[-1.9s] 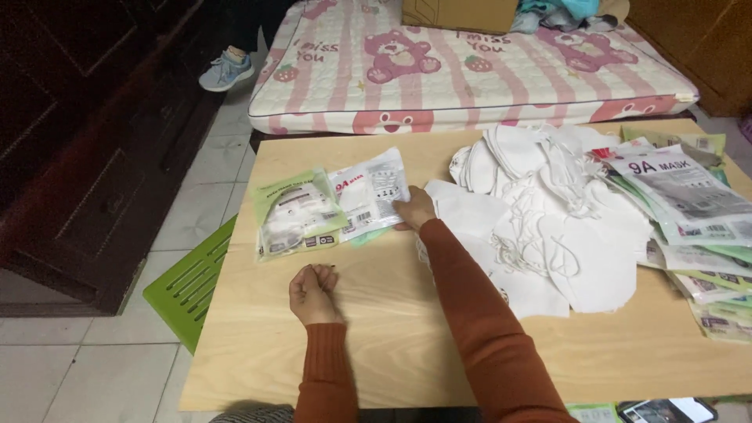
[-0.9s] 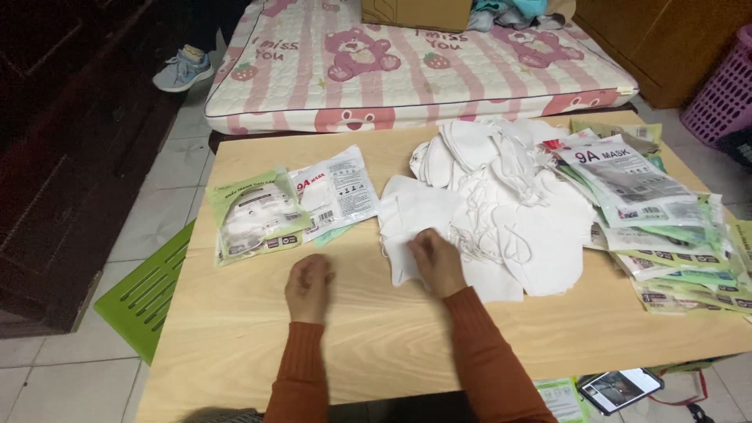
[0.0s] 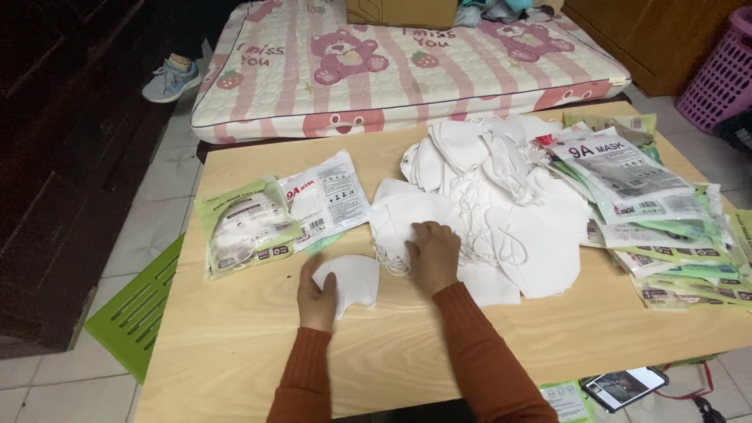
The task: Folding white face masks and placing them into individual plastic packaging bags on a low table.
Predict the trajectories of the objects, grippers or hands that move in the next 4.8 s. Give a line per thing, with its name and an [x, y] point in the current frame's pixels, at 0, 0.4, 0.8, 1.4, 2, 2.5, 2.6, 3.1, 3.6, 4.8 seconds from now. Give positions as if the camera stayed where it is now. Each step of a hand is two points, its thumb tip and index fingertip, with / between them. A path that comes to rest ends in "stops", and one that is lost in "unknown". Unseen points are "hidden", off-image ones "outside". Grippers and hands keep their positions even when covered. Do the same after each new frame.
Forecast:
white face mask: [411, 226] [411, 225] [390, 234] [351, 276] hidden hidden hidden hidden hidden hidden
white face mask: hidden hidden hidden [406, 227] [352, 278] hidden hidden hidden hidden hidden
white face mask: hidden hidden hidden hidden [405, 226] [362, 268] [345, 276] [351, 280] [351, 275] hidden
white face mask: hidden hidden hidden hidden hidden hidden hidden [404, 225] [397, 224] [348, 275]
left hand: [331, 274]/[318, 254] [328, 279]/[332, 266] [318, 264]/[330, 264] [328, 279]/[332, 264] [328, 277]/[318, 256] [316, 265]/[331, 268] [325, 271]/[326, 270] [333, 278]/[325, 265] [330, 283]/[330, 273] [312, 271]/[318, 266]
right hand: [408, 244]/[413, 228] [415, 243]/[415, 228] [387, 261]/[384, 253] [401, 255]/[400, 243] [394, 258]/[391, 239] [374, 278]/[369, 269] [355, 300]/[352, 289] [406, 251]/[404, 247] [398, 249]/[397, 243] [398, 254]/[398, 248]

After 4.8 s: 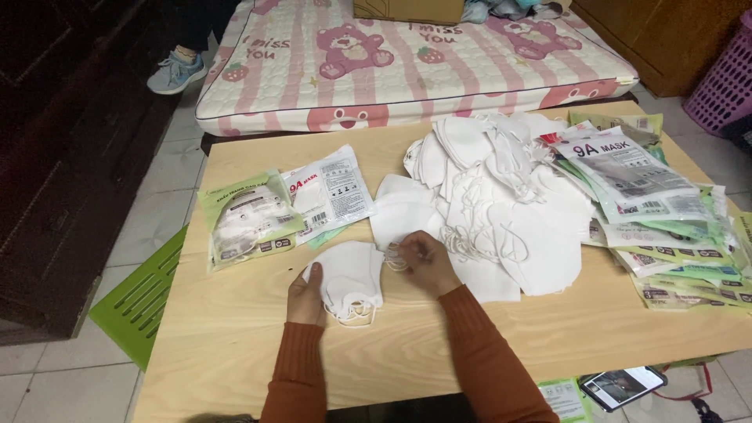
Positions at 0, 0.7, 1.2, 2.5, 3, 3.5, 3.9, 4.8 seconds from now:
white face mask: [405, 219] [391, 242] [355, 276] hidden hidden hidden hidden hidden
white face mask: hidden hidden hidden [406, 212] [401, 216] [355, 275] [358, 276] hidden
white face mask: hidden hidden hidden hidden hidden [405, 211] [402, 216] [355, 274]
left hand: [314, 266]/[320, 261] [323, 267]/[319, 253] [335, 276]/[338, 263] [333, 273]/[331, 265] [328, 268]/[334, 265] [329, 275]/[319, 251] [327, 280]/[332, 266] [327, 273]/[323, 261]
right hand: [400, 250]/[400, 244] [424, 230]/[426, 229] [392, 251]/[395, 227] [399, 250]/[396, 231] [402, 245]/[398, 237] [402, 246]/[398, 227] [412, 242]/[406, 233] [376, 270]/[366, 266]

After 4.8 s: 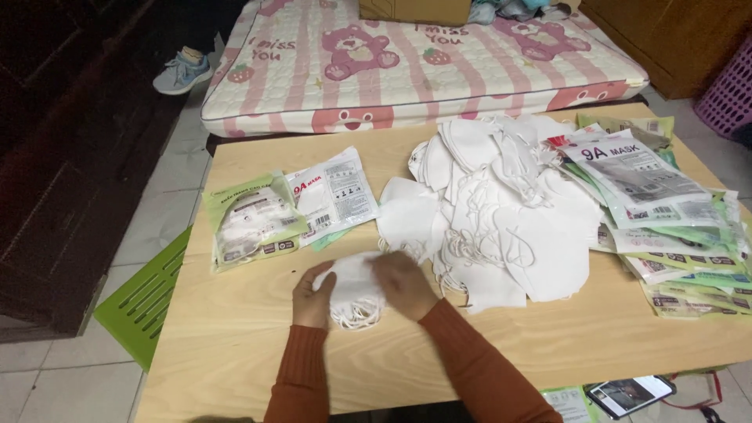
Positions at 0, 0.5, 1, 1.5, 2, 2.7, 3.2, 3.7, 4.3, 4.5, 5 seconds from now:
left hand: [330, 275]/[326, 262] [315, 264]/[329, 260] [308, 275]/[325, 261] [285, 269]/[321, 252] [319, 272]/[317, 264] stops
right hand: [378, 272]/[368, 268] [361, 294]/[365, 270] [357, 293]/[360, 259] [369, 296]/[369, 267] [382, 262]/[377, 243] [369, 277]/[362, 264] [364, 276]/[363, 248] [368, 276]/[364, 261] [368, 275]/[366, 258] [365, 271]/[366, 240] [370, 271]/[367, 258]

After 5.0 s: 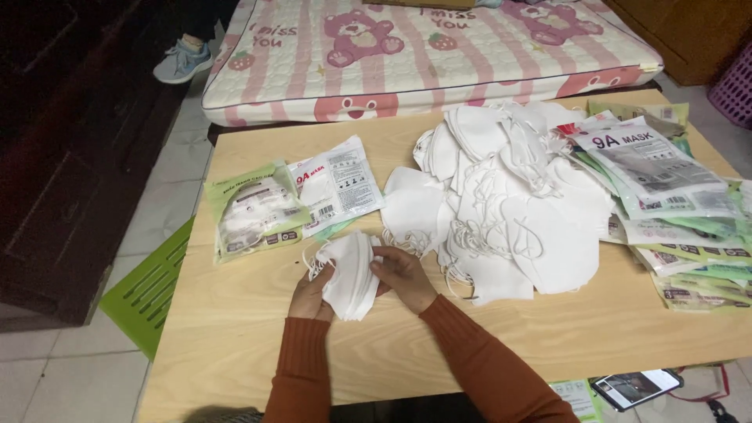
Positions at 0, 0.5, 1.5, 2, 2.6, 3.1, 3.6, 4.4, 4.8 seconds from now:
stack of white face masks: [349, 275] [349, 275] [350, 273] [350, 273] [357, 283] [355, 273] [331, 265] stops
left hand: [328, 265]/[328, 260] [328, 266]/[328, 261] [329, 265]/[326, 257] [331, 263]/[323, 254] [330, 293]/[321, 239] [348, 305]/[336, 260] [328, 281]/[325, 272] stops
right hand: [374, 265]/[371, 252] [375, 266]/[370, 250] [373, 261]/[372, 235] [372, 261]/[380, 230] [378, 286]/[377, 267] [381, 278]/[376, 254] [597, 195]/[593, 196] [667, 196]/[666, 185] [649, 197]/[645, 201]

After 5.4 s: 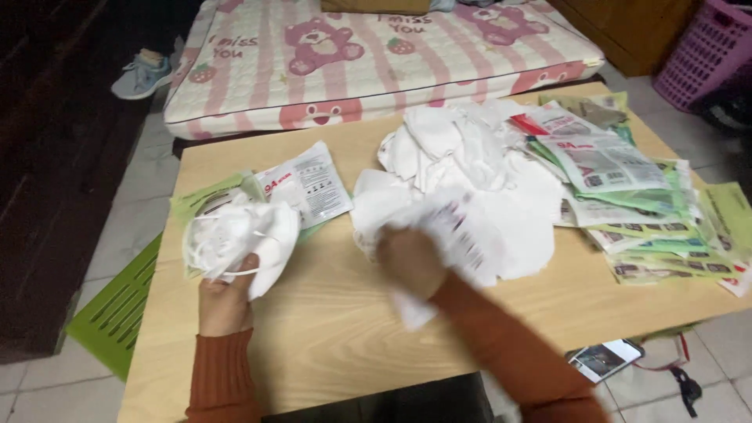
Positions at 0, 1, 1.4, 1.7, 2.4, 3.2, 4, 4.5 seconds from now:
stack of white face masks: [244, 241] [420, 269] [408, 283] [390, 295] [380, 293] [386, 294] [365, 292] [350, 301]
plastic bag with purple 9A MASK label: [447, 247] [340, 320] [326, 314] [318, 315] [311, 317] [309, 311] [317, 302] [344, 302]
left hand: [256, 257]/[240, 243] [396, 312]/[373, 272] [388, 323]/[376, 302] [380, 303]/[365, 296] [346, 293]/[346, 285] [352, 289]/[353, 265] [366, 302]/[364, 276] [397, 323]/[396, 301]
right hand: [385, 251]/[389, 249] [438, 273]/[435, 256] [423, 282]/[415, 260] [404, 288]/[407, 269] [386, 322]/[369, 308] [383, 292]/[416, 255] [371, 299]/[369, 282] [368, 306]/[368, 301]

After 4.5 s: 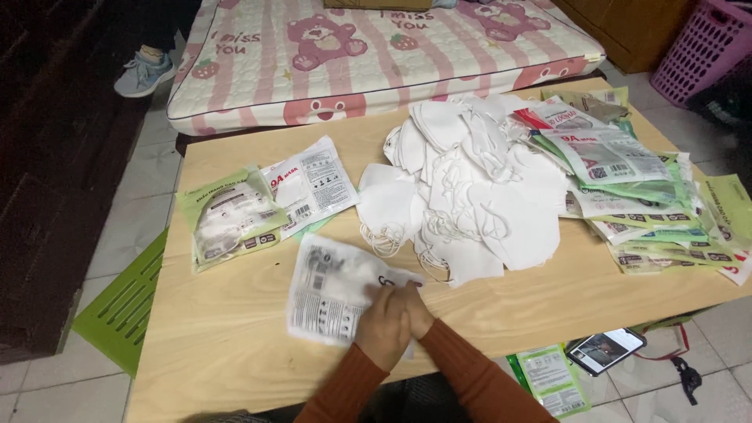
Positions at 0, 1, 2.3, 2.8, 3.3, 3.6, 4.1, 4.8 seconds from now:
stack of white face masks: [356, 294] [348, 278] [299, 182] stops
plastic bag with purple 9A MASK label: [350, 294] [365, 265] [304, 176] stops
white face mask: [390, 202] [390, 202] [390, 202] [342, 200] [321, 239] [328, 247] [338, 238] [332, 244]
left hand: [405, 312]/[403, 291] [312, 258]/[317, 257] [260, 257]/[254, 250] [290, 255]/[291, 248] [318, 261]/[321, 250] [320, 262]/[311, 248] [315, 257]/[316, 254] [320, 261]/[302, 236]
right hand: [374, 298]/[373, 293] [407, 251]/[418, 225] [355, 172]/[355, 159] [382, 223]/[386, 211] [357, 251]/[366, 228] [365, 253]/[368, 244] [376, 230]/[375, 229] [360, 247]/[359, 244]

